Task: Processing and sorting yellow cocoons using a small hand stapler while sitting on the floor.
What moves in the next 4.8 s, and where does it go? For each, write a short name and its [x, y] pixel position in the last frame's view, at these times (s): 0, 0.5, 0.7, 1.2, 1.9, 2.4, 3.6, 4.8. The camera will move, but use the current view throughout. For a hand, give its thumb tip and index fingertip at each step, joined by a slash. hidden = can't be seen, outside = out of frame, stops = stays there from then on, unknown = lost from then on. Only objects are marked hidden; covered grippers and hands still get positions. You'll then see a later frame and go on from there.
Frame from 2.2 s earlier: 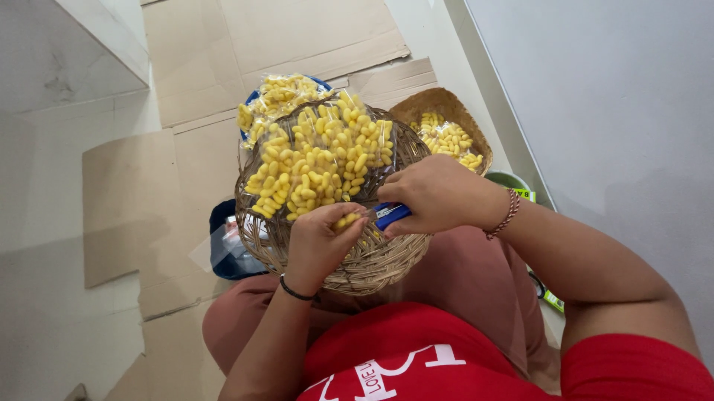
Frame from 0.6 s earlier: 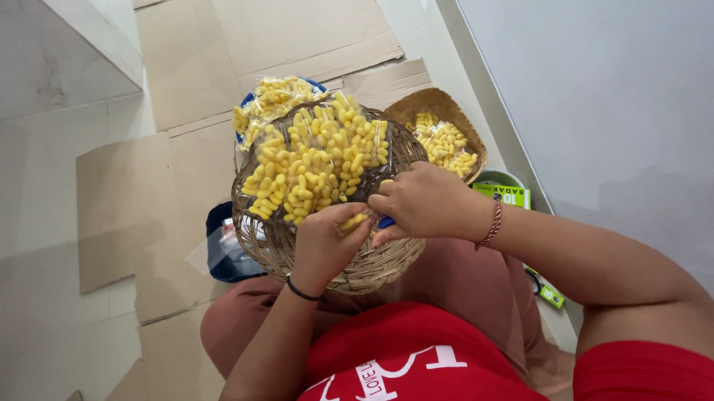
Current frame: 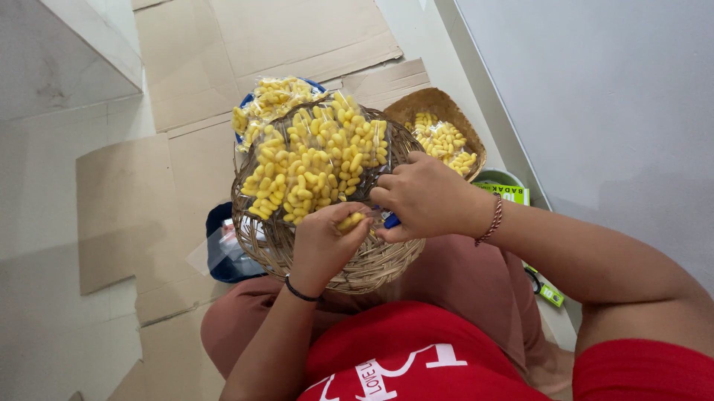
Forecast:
blue hand stapler: [390, 221] [388, 219] [387, 220] [388, 216] [424, 192] [426, 191] [428, 208] [426, 211]
small clear packet of yellow cocoons: [351, 222] [352, 221] [353, 221] [355, 218] [377, 210] [398, 216] [408, 196] [407, 210]
left hand: [366, 221]/[366, 208] [366, 223]/[368, 209] [368, 225]/[368, 210] [370, 223]/[371, 210] [394, 216]/[396, 207] [400, 204]/[408, 204] [417, 194]/[419, 189] [429, 223]/[421, 197]
right hand: [378, 234]/[390, 200] [372, 246]/[390, 200] [373, 245]/[392, 200] [376, 238]/[395, 198] [406, 214]/[405, 185] [410, 209]/[412, 196] [417, 223]/[433, 185] [429, 206]/[442, 197]

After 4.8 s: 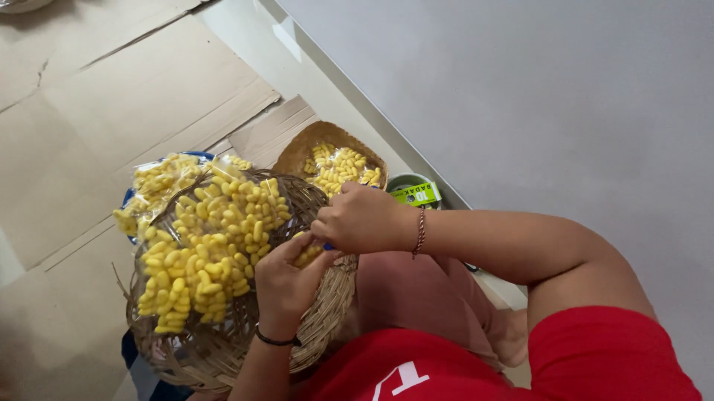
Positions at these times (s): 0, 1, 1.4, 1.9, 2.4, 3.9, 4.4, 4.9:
blue hand stapler: [329, 245] [344, 231] [340, 241] [339, 240] [339, 236] [304, 307] [306, 281] [306, 281]
small clear packet of yellow cocoons: [309, 253] [312, 257] [321, 252] [328, 251] [317, 251] [260, 268] [279, 255] [288, 249]
left hand: [334, 257]/[319, 234] [307, 241]/[317, 238] [314, 240]/[320, 237] [322, 240]/[327, 236] [336, 253]/[326, 228] [256, 263]/[238, 243] [286, 261]/[260, 237] [302, 261]/[281, 239]
right hand: [331, 239]/[339, 227] [345, 258]/[339, 208] [339, 265]/[335, 217] [344, 254]/[335, 218] [342, 248]/[340, 219] [300, 338]/[291, 290] [291, 274]/[295, 264] [303, 263]/[304, 251]

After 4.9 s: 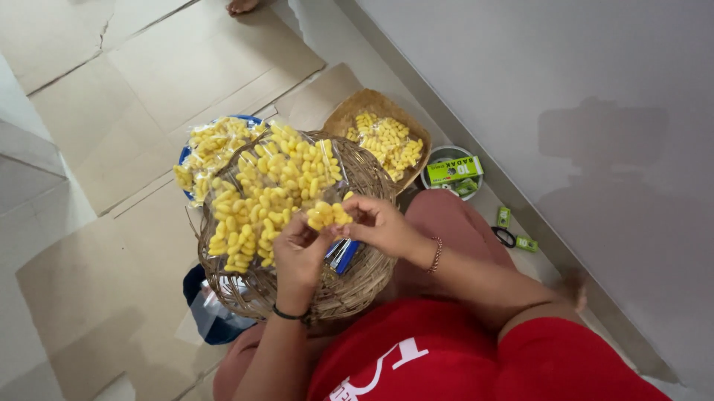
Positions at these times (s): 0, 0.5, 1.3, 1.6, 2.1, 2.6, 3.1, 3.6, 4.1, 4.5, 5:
small clear packet of yellow cocoons: [328, 215] [339, 201] [342, 200] [341, 201] [337, 210] [341, 209] [342, 214] [354, 219] [359, 219] [412, 125] [395, 149]
left hand: [342, 228]/[322, 204] [350, 219]/[335, 203] [352, 213]/[341, 201] [357, 217]/[343, 203] [341, 220]/[339, 212] [352, 224]/[342, 209] [335, 214]/[321, 191] [354, 214]/[349, 205] [356, 217]/[349, 203] [288, 231]/[283, 213] [249, 228]/[227, 213]
right hand: [341, 230]/[343, 218] [347, 223]/[349, 210] [353, 221]/[358, 210] [353, 225]/[357, 213] [346, 226]/[354, 192] [350, 224]/[359, 218] [348, 243]/[355, 207] [353, 239]/[360, 227] [359, 236]/[367, 230] [413, 139]/[412, 134] [410, 142]/[421, 129]

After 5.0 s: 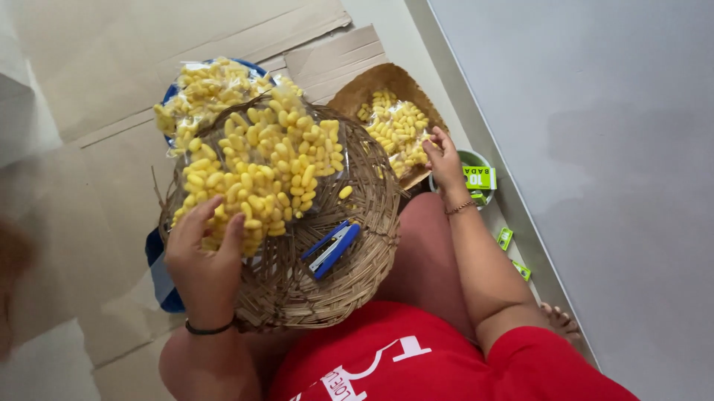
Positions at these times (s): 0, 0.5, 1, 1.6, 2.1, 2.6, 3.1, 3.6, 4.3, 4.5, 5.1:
small clear packet of yellow cocoons: [248, 234] [241, 224] [230, 224] [305, 222] [328, 235] [325, 240] [322, 247] [327, 251] [322, 248] [326, 254] [322, 258]
left hand: [241, 213]/[218, 193] [258, 235]/[227, 204] [239, 239]/[215, 210] [317, 234]/[303, 192] [341, 244]/[334, 213] [336, 248]/[328, 212] [322, 236]/[327, 222] [313, 233]/[327, 234] [347, 252]/[325, 215] [341, 248]/[335, 237] [335, 248]/[331, 238]
right hand: [424, 141]/[436, 128] [421, 142]/[425, 128] [427, 140]/[428, 127] [340, 249]/[337, 215] [339, 247]/[332, 225] [346, 241]/[338, 233] [340, 241]/[338, 239] [338, 240]/[340, 229] [339, 243]/[346, 241] stops

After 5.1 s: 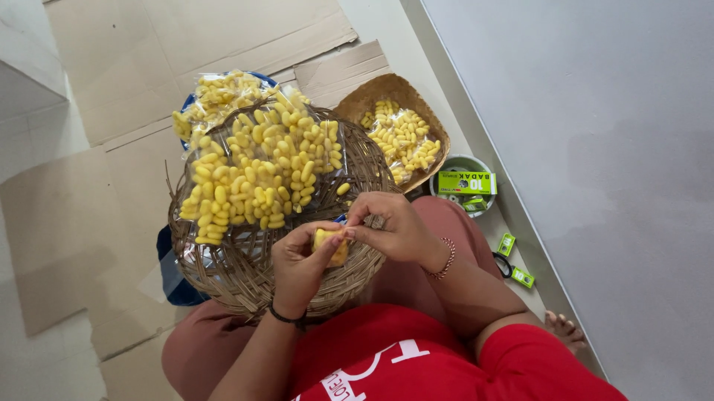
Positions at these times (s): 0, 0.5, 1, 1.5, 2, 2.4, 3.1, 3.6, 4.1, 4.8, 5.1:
blue hand stapler: [340, 221] [340, 221] [340, 221] [340, 221] [340, 221] [334, 242] [338, 242] [349, 225] [351, 231] [352, 236] [356, 235]
small clear packet of yellow cocoons: [330, 245] [331, 248] [330, 246] [324, 243] [316, 243] [299, 244] [295, 250] [312, 252] [316, 250] stops
left hand: [343, 238]/[339, 229] [348, 248]/[336, 238] [344, 241]/[341, 233] [338, 238]/[338, 231] [336, 241]/[335, 235] [317, 241]/[317, 238] [313, 245]/[312, 241] [330, 251]/[330, 247] [335, 254]/[334, 247] stops
right hand: [344, 230]/[352, 232] [345, 234]/[353, 232] [344, 229]/[350, 230] [338, 229]/[345, 229] [337, 235]/[346, 233] [338, 244]/[341, 218] [341, 265]/[335, 228] [335, 251]/[335, 221] [335, 243]/[338, 225] [340, 250]/[338, 225] [342, 249]/[344, 224]

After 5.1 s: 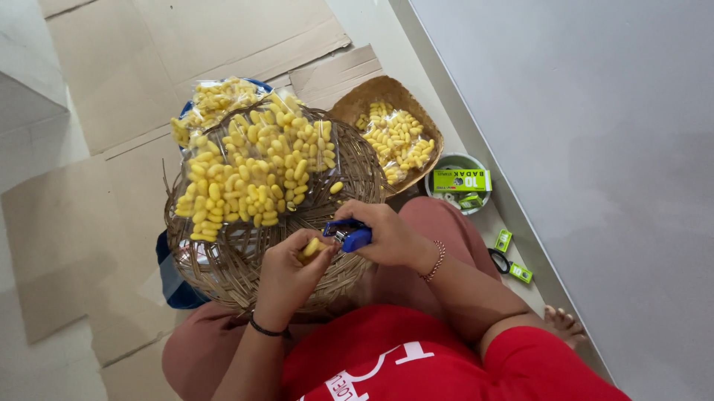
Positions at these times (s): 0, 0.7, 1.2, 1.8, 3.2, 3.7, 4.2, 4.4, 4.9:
blue hand stapler: [349, 234] [353, 236] [353, 235] [354, 238] [388, 189] [368, 214] [358, 225] stops
small clear packet of yellow cocoons: [316, 247] [320, 250] [316, 248] [317, 246] [298, 231] [309, 221] [317, 225] [318, 225] [320, 231]
left hand: [333, 252]/[332, 243] [340, 256]/[338, 246] [335, 253]/[335, 243] [333, 251]/[337, 244] [315, 234]/[315, 229] [325, 223]/[326, 217] [331, 226]/[334, 220] [332, 227]/[333, 222] [333, 236]/[339, 226]
right hand: [336, 248]/[338, 224] [343, 248]/[343, 223] [342, 248]/[341, 222] [344, 255]/[340, 225] [395, 209]/[363, 162] [362, 248]/[359, 193] [352, 250]/[359, 212] [352, 250]/[360, 213] [356, 252]/[364, 218]

